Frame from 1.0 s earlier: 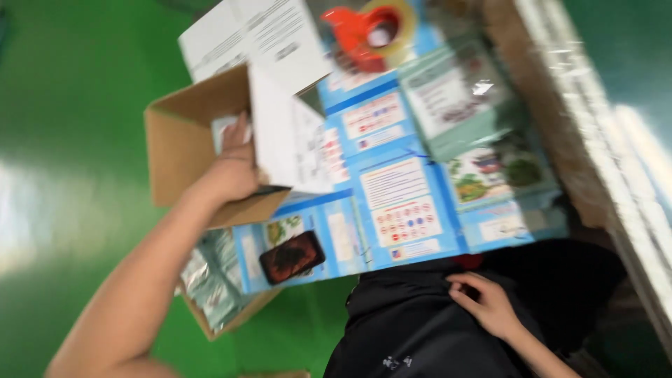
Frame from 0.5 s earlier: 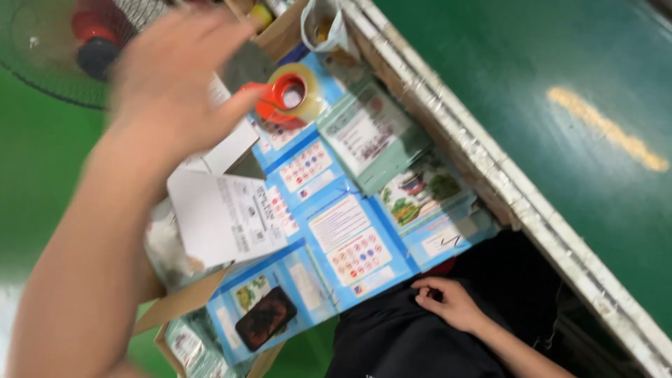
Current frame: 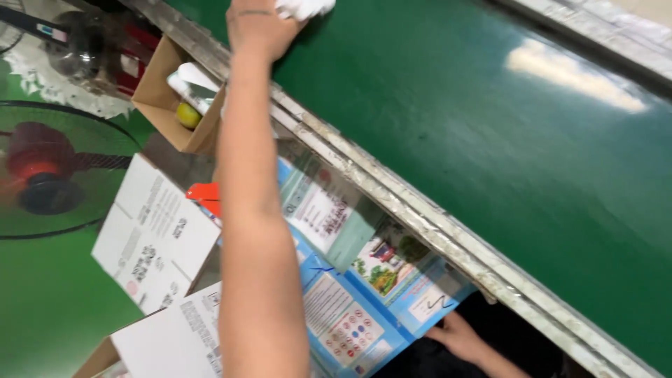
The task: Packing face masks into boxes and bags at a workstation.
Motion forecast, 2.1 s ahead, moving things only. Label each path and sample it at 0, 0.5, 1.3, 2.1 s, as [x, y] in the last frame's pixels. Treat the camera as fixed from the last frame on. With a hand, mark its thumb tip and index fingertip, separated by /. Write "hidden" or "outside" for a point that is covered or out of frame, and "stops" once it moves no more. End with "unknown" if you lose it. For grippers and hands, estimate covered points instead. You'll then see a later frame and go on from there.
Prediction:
stack of white face masks: [304, 7] [386, 205] [402, 278] [419, 364]
empty pale green printed mask bag: [326, 213] [326, 213] [326, 213] [324, 180]
left hand: [312, 15]/outside [378, 231]/[380, 210] [392, 293]/[391, 248] [348, 203]/[357, 189]
right hand: [423, 328]/[419, 308] [461, 321]/[441, 284] [410, 292]/[398, 265] [430, 366]/[422, 359]

